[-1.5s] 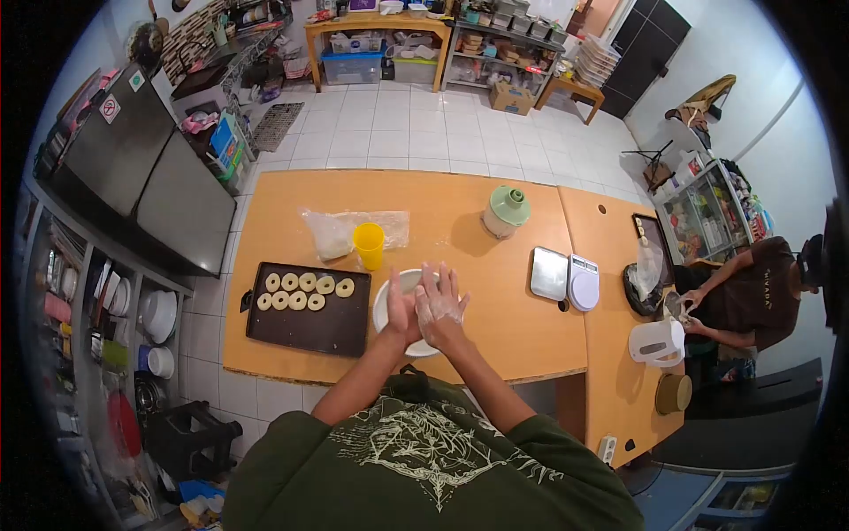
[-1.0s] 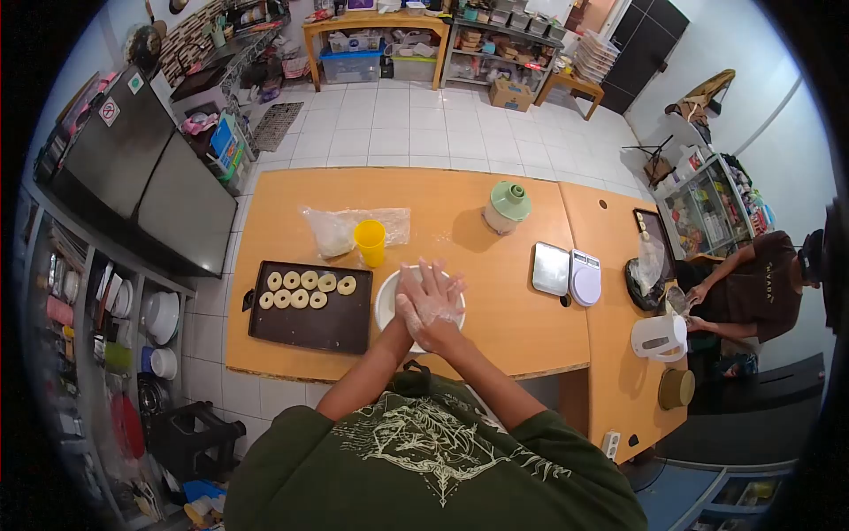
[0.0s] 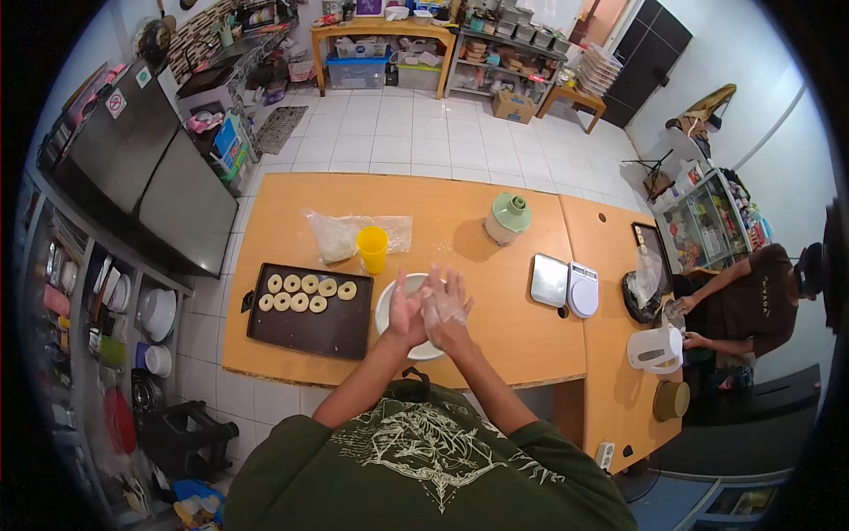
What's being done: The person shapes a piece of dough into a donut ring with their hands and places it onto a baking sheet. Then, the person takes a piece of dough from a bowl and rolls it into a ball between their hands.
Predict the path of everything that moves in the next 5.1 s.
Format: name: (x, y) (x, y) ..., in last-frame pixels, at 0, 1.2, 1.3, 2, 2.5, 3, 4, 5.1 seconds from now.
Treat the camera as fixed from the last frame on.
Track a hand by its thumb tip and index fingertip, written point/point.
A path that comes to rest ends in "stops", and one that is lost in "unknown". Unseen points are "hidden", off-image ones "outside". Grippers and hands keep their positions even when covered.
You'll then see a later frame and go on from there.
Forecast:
left hand: (398, 270)/(438, 264) (407, 267)/(447, 260) (401, 267)/(446, 259) (388, 266)/(436, 253) (399, 289)/(453, 257) (394, 269)/(439, 262) (405, 271)/(445, 268) (401, 270)/(448, 260)
right hand: (418, 293)/(429, 262) (408, 292)/(416, 255) (405, 302)/(405, 262) (401, 301)/(406, 267) (399, 303)/(405, 266) (411, 292)/(420, 259) (417, 292)/(423, 261) (423, 293)/(433, 257)

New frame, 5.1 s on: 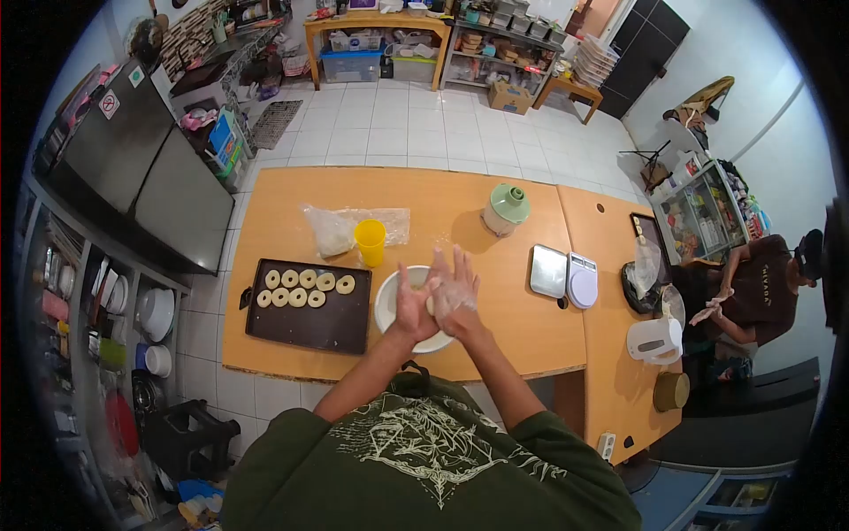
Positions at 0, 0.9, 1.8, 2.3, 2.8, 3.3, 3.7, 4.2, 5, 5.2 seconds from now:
piece of pale dough: (431, 304) hidden hidden hidden (417, 299) (415, 301) stops
left hand: (400, 263)/(448, 252) (388, 267)/(424, 249) (390, 260)/(440, 249) (395, 260)/(453, 254) (386, 254)/(441, 246) (386, 255)/(440, 247) (382, 254)/(436, 245) (383, 255)/(436, 246) (376, 255)/(429, 244) (376, 256)/(427, 244)
right hand: (422, 285)/(432, 249) (405, 283)/(406, 254) (401, 280)/(411, 243) (392, 289)/(400, 252) (415, 324)/(424, 286) (410, 332)/(420, 295) (407, 331)/(419, 293) (405, 330)/(419, 292) (400, 335)/(410, 296) (400, 335)/(409, 298)

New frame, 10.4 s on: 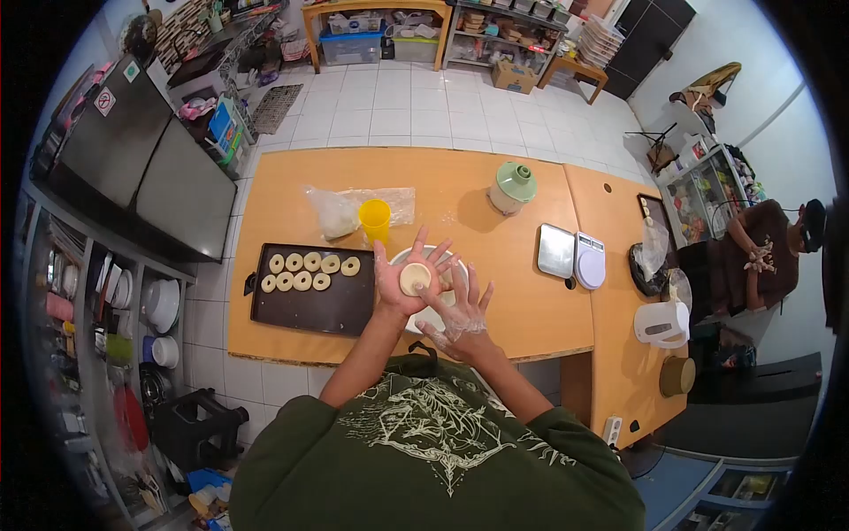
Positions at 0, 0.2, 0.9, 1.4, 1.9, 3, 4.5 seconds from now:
left hand: (373, 238)/(428, 223) (374, 238)/(431, 223) (385, 239)/(441, 229) (391, 238)/(448, 230) (386, 238)/(439, 227) (389, 238)/(447, 228) (375, 237)/(435, 220)

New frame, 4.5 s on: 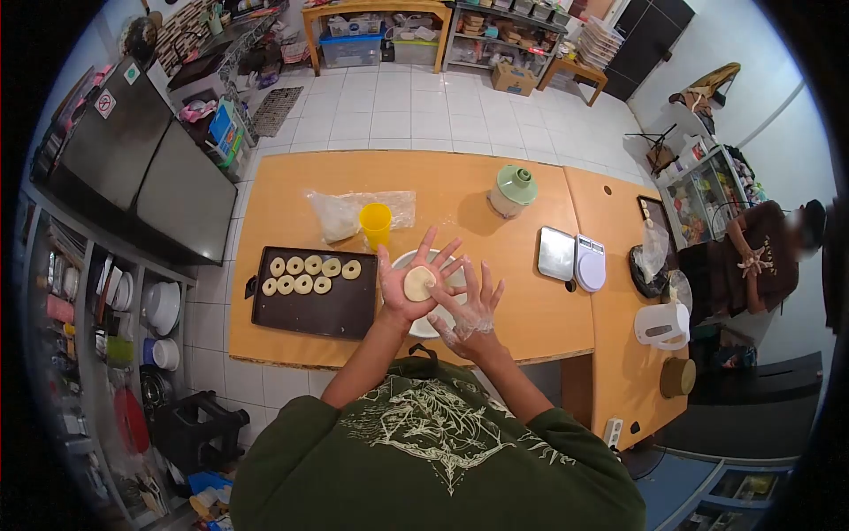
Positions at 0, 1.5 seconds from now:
left hand: (376, 241)/(436, 224) (391, 245)/(450, 239)

